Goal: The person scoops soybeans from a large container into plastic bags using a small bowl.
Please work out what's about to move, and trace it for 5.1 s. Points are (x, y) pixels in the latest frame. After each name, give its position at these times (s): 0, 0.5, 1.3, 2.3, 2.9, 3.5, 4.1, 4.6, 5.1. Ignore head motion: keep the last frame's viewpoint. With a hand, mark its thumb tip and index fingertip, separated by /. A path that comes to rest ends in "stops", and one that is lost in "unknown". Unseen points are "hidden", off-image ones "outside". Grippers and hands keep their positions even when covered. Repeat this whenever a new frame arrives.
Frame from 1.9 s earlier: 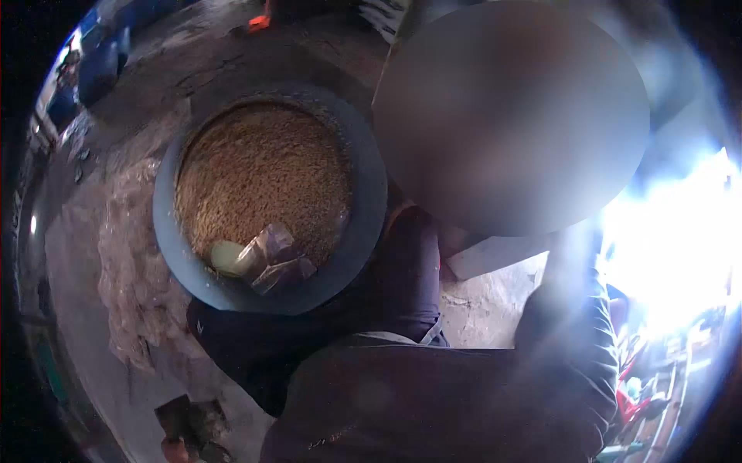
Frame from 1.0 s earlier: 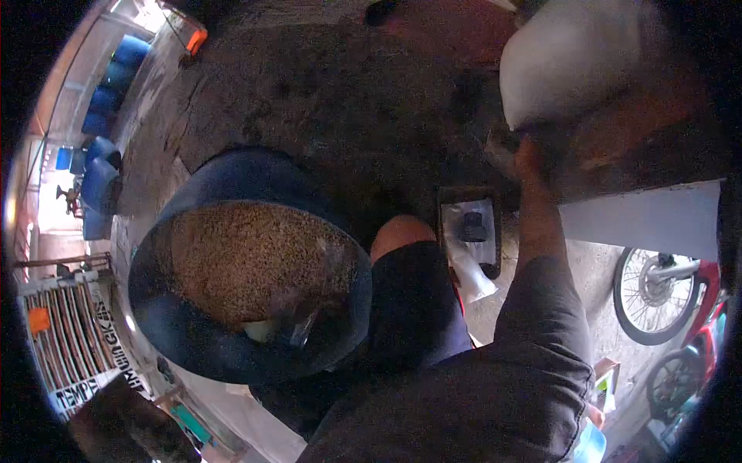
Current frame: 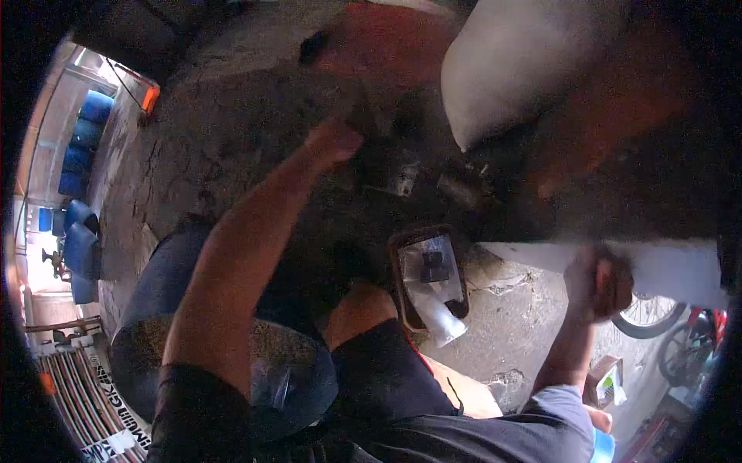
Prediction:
filled soybean packet: hidden hidden hidden (279, 430) (265, 442) stops
dark metal stand: (388, 156) (408, 169) hidden hidden hidden hidden hidden hidden hidden
left hand: (355, 132)/(352, 127) (384, 154)/(378, 150) (370, 439)/(361, 417) (277, 435)/(279, 444) (267, 449)/(270, 454) outside outside outside (317, 457)/(320, 460)
right hand: (579, 239)/(591, 240) (571, 258)/(580, 261) (476, 255)/(493, 219) (300, 423)/(284, 406) (280, 416)/(268, 399) (248, 462)/(237, 450) (243, 461)/(233, 448) outside outside/(214, 462)

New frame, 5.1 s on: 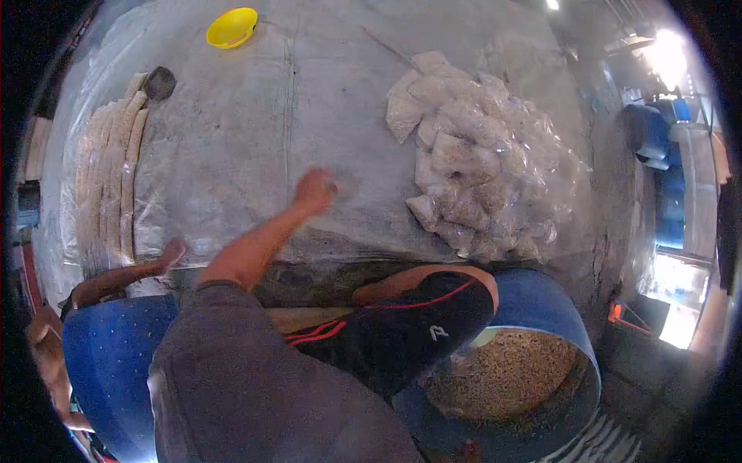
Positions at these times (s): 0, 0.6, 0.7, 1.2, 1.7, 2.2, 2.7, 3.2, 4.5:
small yellow-green bowl: (482, 337) (482, 337) (482, 337) (482, 337) (482, 337) (482, 337) (482, 337) (480, 329) (478, 362)
clear plastic bag: hidden hidden hidden hidden hidden (458, 360) (490, 449) (481, 400) (468, 418)
stack of perforated clear bags: hidden hidden (354, 430) (347, 418) (337, 407) (361, 400) (399, 385) stops
left hand: (331, 186)/(322, 172) (394, 326)/(392, 301) (405, 330)/(404, 301) (434, 390)/(439, 361) (399, 375)/(427, 346) (470, 358)/(480, 354) (480, 440)/(497, 436) (469, 401)/(455, 388) (462, 397)/(460, 395)
right hand: (513, 388)/(528, 367) (391, 455)/(391, 454) (367, 434)/(363, 433) (341, 423)/(341, 428) (351, 417)/(348, 414) (454, 432)/(466, 433) (490, 443)/(495, 440) (485, 348)/(477, 321) (479, 375)/(481, 367)

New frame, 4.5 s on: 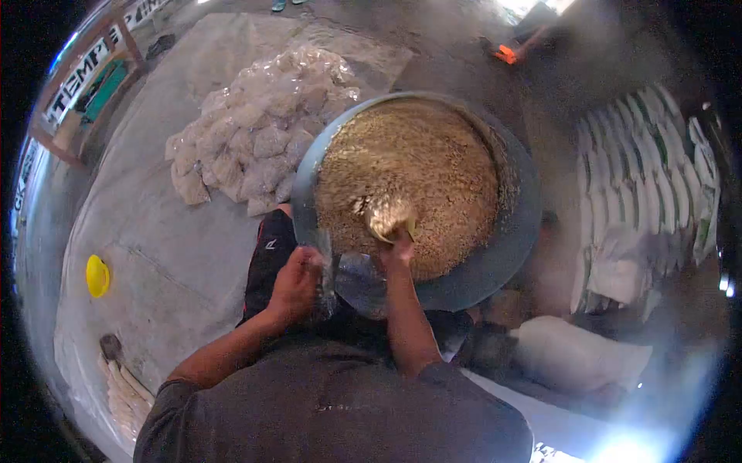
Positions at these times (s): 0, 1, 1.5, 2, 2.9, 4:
small yellow-green bowl: (391, 220) (423, 294) (432, 275) (421, 265) (361, 265) (361, 265)
clear plastic bag: (321, 272) (382, 245) (403, 245) (391, 243) (416, 245) (223, 210)
stack of perforated clear bags: (359, 284) (359, 284) (359, 284) (359, 284) (359, 284) (391, 295)
left hand: (319, 264)/(320, 264) (414, 259)/(415, 251) (404, 250)/(406, 245) (397, 251)/(401, 247) (386, 229)/(389, 217) (340, 307)/(343, 294)
right hand: (402, 225)/(400, 218) (441, 271)/(423, 269) (433, 243)/(438, 243) (432, 242)/(432, 239) (451, 245)/(454, 232) (414, 271)/(418, 265)

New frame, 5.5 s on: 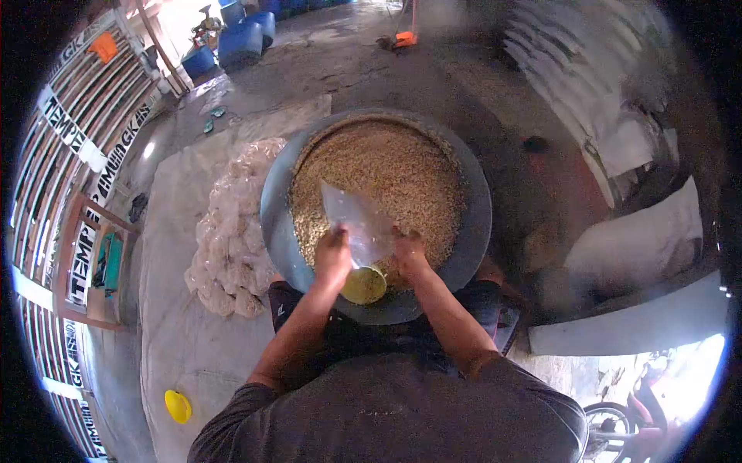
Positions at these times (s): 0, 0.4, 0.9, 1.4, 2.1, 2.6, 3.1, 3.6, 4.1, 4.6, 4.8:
small yellow-green bowl: (364, 285) (364, 285) (364, 285) (364, 285) (357, 284) (348, 289) (346, 285) (346, 285) (346, 285) (360, 281) (340, 270)
stack of perforated clear bags: (358, 226) (341, 224) (344, 252) (321, 268) (221, 292) (285, 310) (280, 295) (280, 303) (285, 309) stops
clear plastic bag: hidden hidden hidden hidden hidden hidden hidden (285, 308) (307, 292) (354, 322) (344, 301)
left hand: (346, 227)/(351, 233) (333, 228)/(334, 231) (331, 274)/(323, 244) (280, 269)/(298, 264) (219, 287)/(221, 278) (260, 309)/(239, 301) (272, 298)/(253, 290) (276, 311)/(267, 316) (314, 280)/(324, 280) (346, 305)/(342, 305) (334, 310)/(331, 311)
right hand: (398, 228)/(398, 222) (400, 227)/(400, 223) (389, 240)/(383, 222) (358, 259)/(356, 249) (364, 298)/(365, 272) (344, 282)/(342, 264) (295, 316)/(287, 303) (298, 304)/(294, 296) (342, 289)/(331, 273) (377, 296)/(382, 277) (351, 279)/(360, 260)

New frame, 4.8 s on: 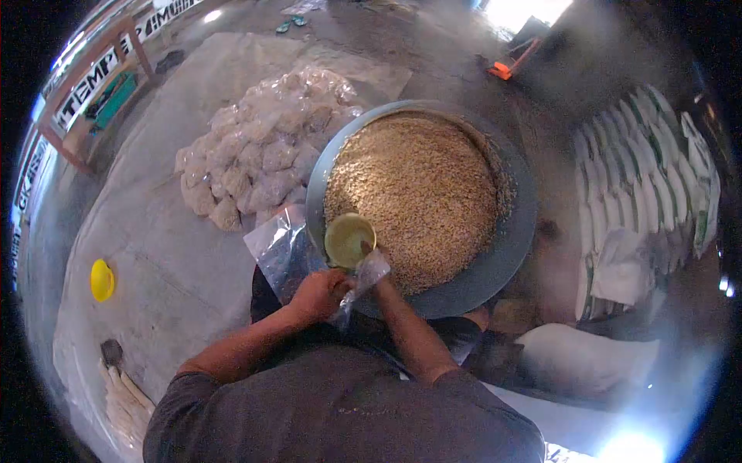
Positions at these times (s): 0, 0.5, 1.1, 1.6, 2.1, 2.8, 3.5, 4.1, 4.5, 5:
small yellow-green bowl: (350, 240) (363, 214) (422, 254) (422, 280) (410, 257) (367, 205) (367, 205) (367, 205) (367, 205) (377, 214)
clear plastic bag: (363, 281) (352, 277) (372, 269) (387, 263) (401, 246) (390, 251) (221, 214) (209, 237) stops
clear plastic bag: hidden hidden hidden hidden hidden hidden hidden hidden (339, 221) (376, 269)
left hand: (350, 286)/(343, 283) (329, 268)/(327, 268) (387, 248)/(388, 235) (407, 258)/(410, 257) (392, 247)/(388, 236) (370, 240)/(368, 227) (211, 217)/(205, 215) (273, 243)/(265, 237) (321, 240)/(317, 234) (351, 265)/(350, 260)
right hand: (355, 254)/(371, 241) (375, 208)/(375, 204) (452, 259)/(431, 244) (434, 258)/(422, 261) (415, 230)/(422, 237) (419, 246)/(422, 232) (424, 268)/(432, 254) (296, 261)/(294, 249) (351, 240)/(350, 235) (372, 247)/(380, 234)

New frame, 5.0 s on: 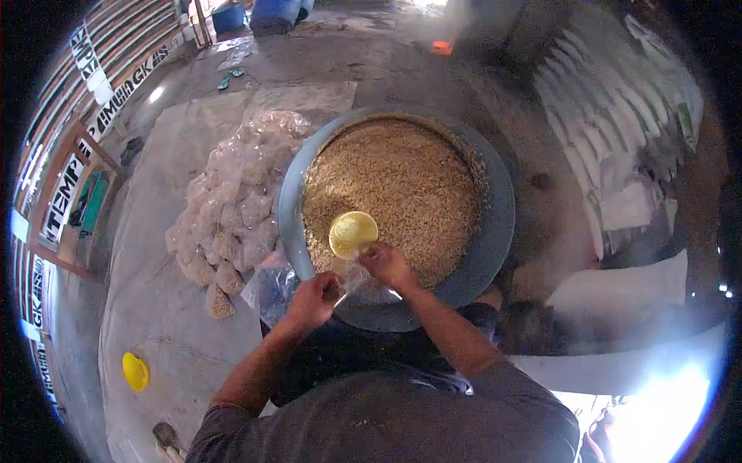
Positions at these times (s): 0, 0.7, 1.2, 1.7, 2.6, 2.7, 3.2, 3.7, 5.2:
small yellow-green bowl: (354, 235) (367, 206) (405, 278) (396, 261) (398, 250) (404, 247) (344, 198) stops
clear plastic bag: (365, 289) (336, 278) (331, 271) (341, 265) (356, 255) (354, 245) (367, 246) (372, 228) (227, 301)
left hand: (340, 293)/(338, 289) (328, 292)/(329, 291) (313, 272)/(316, 274) (380, 242)/(392, 238) (371, 253)/(370, 246) (376, 255)/(373, 247) (372, 250)/(374, 248) (337, 243)/(329, 221) (207, 298)/(209, 293)
right hand: (358, 268)/(363, 253) (367, 191)/(380, 178) (428, 277)/(429, 268) (423, 250)/(396, 245) (367, 224)/(380, 219) (379, 225)/(387, 220) (389, 239)/(392, 223) (397, 219)/(392, 209) (382, 272)/(376, 273)

